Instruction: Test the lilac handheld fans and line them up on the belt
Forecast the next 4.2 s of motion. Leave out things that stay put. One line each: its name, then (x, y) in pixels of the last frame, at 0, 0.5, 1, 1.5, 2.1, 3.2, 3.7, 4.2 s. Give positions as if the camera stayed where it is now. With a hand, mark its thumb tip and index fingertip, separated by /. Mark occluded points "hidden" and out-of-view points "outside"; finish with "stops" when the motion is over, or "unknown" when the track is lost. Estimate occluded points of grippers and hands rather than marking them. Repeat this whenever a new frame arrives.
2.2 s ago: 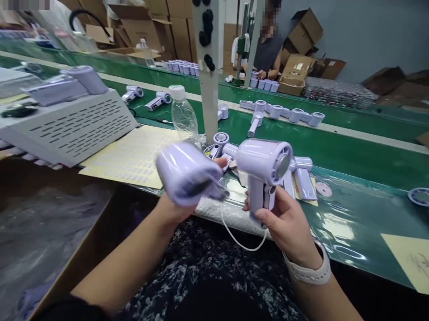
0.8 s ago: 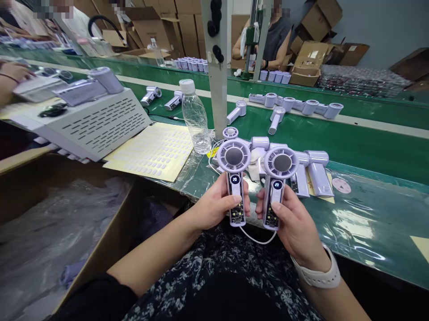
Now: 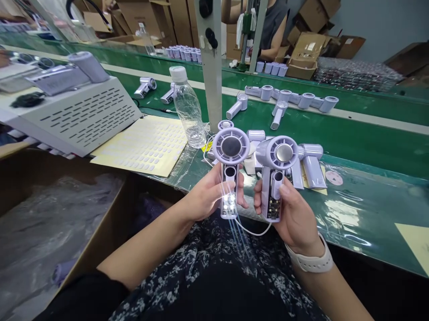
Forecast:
lilac handheld fan: (230, 168) (232, 170) (239, 182) (254, 182) (256, 183) (225, 233) hidden hidden
lilac handheld fan: (275, 171) (276, 176) hidden hidden (291, 188) hidden hidden hidden
left hand: (240, 184)/(240, 174) (241, 180)/(236, 168) (230, 166)/(234, 170) (243, 176)/(254, 179) (250, 193)/(244, 180) (243, 204)/(255, 198) unknown
right hand: (278, 182)/(266, 184) (287, 178)/(267, 186) (294, 184)/(275, 181) (296, 179)/(280, 187) (291, 179)/(282, 168) (275, 228)/(284, 207) unknown

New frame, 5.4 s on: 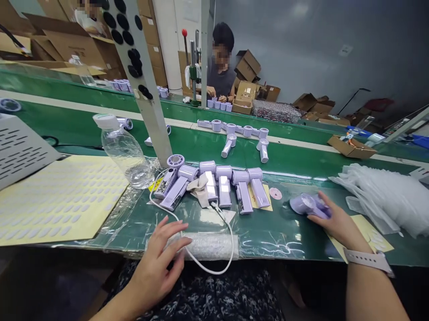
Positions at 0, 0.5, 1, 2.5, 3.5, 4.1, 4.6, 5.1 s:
lilac handheld fan: (303, 206) (332, 194) (332, 194) hidden hidden hidden hidden hidden
lilac handheld fan: (318, 209) (344, 194) (344, 194) hidden hidden hidden hidden hidden
lilac handheld fan: (263, 149) (264, 144) (245, 142) (68, 250) (62, 265) (42, 272) (44, 275) (97, 255)
lilac handheld fan: (229, 144) (229, 144) (231, 139) (55, 248) (27, 273) (55, 260) (59, 260) (155, 256)
white charging cable: (214, 272) (214, 272) (214, 272) (196, 306) outside outside outside (199, 291)
left hand: (177, 247)/(191, 241) (172, 241)/(188, 234) (175, 247)/(189, 240) (12, 245)/(125, 225) (19, 259)/(129, 239) outside/(110, 246) outside/(118, 238) unknown
right hand: (311, 211)/(320, 193) (255, 152)/(258, 149) (231, 151)/(234, 147) (182, 260)/(181, 255) (150, 286)/(153, 307) (160, 275)/(169, 304) (174, 262)/(179, 286) (174, 260)/(180, 227)

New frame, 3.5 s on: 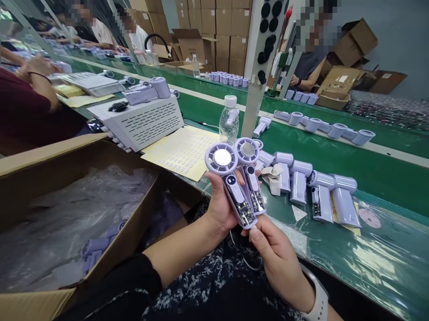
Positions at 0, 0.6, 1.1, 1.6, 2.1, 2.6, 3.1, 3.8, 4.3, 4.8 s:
lilac handheld fan: (230, 181) (224, 180) (227, 182) (246, 184) (262, 187) (264, 190) (258, 192) (264, 193) (262, 191) (266, 193)
lilac handheld fan: (251, 173) (252, 174) (257, 174) (294, 202) (324, 210) (317, 209) (311, 211) (309, 207) (312, 208) (316, 209)
white charging cable: (248, 264) (247, 259) (253, 266) (278, 252) stops
right hand: (249, 225)/(245, 240) (254, 222)/(253, 246) (266, 219)/(265, 239) (267, 217)/(265, 197) (296, 227)/(287, 210) (292, 223)/(281, 208) (293, 218)/(283, 213) (291, 216)/(283, 207) (291, 215)/(285, 210) (296, 216)/(286, 212)

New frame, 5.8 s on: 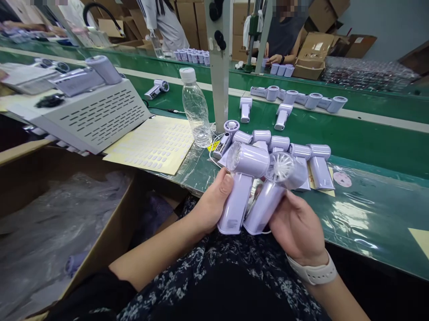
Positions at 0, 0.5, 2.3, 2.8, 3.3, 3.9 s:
lilac handheld fan: (241, 181) (250, 184) (159, 201) hidden hidden (259, 224)
lilac handheld fan: (273, 189) (289, 193) hidden (303, 229) (295, 219) (279, 195)
left hand: (233, 176)/(240, 177) (247, 196)/(252, 181) (146, 154)/(152, 116) (243, 214)/(254, 207) (251, 251)/(240, 192) (236, 166)/(243, 141)
right hand: (286, 185)/(273, 185) (300, 187)/(281, 190) outside/(419, 155) (283, 230)/(303, 196) (272, 236)/(289, 171) (292, 189)/(247, 202)

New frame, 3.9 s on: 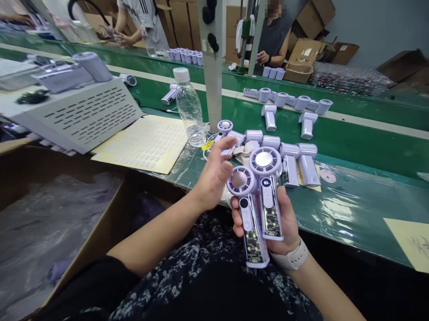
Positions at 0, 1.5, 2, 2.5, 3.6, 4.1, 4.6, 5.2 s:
lilac handheld fan: (247, 210) (412, 189) (412, 189) (412, 189) hidden hidden hidden hidden
lilac handheld fan: (268, 187) outside outside hidden hidden hidden hidden hidden
lilac handheld fan: (308, 123) hidden (212, 171) (179, 177) (194, 161) (186, 165) (177, 166) (191, 198)
lilac handheld fan: (269, 116) hidden (231, 160) (203, 168) (215, 150) (212, 153) (204, 152) (215, 192)
white charging cable: (206, 153) (206, 153) (206, 153) (247, 228) (214, 240) (215, 236) (222, 240) (251, 224)
left hand: (228, 162)/(236, 139) (226, 157)/(223, 149) (203, 158)/(229, 167) (169, 170)/(192, 173) (164, 151)/(211, 166) (153, 145)/(202, 167) (144, 164)/(203, 169) (175, 186)/(212, 209)

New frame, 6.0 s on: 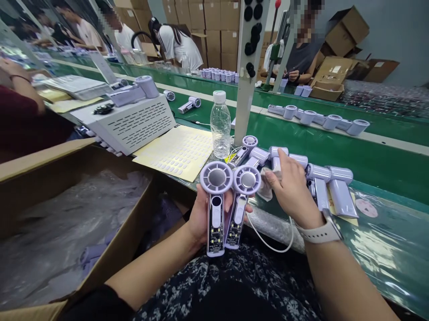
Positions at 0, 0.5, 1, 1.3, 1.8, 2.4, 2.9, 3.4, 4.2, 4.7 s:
lilac handheld fan: (216, 203) (236, 173) (255, 189) (253, 189) (246, 184) (252, 189) (249, 191) (263, 198) (265, 203) (253, 184)
lilac handheld fan: (241, 202) (297, 186) (293, 197) (291, 195) (295, 199) (295, 200) (294, 202) (300, 207) (306, 215) (312, 202)
left hand: (200, 181)/(228, 212) (236, 176)/(245, 175) (265, 214)/(260, 196) (264, 213)/(261, 195) (257, 198)/(252, 186) (262, 205)/(258, 193) (260, 200)/(252, 189) (258, 202)/(256, 188) (266, 218)/(266, 191) (258, 190)/(250, 177)
right hand: (266, 167)/(276, 149) (291, 203)/(285, 192) (288, 215)/(279, 201) (287, 211)/(279, 200) (289, 207)/(282, 204) (293, 211)/(283, 202) (301, 204)/(281, 205) (311, 209)/(293, 206) (322, 207)/(307, 196) (284, 213)/(292, 192)

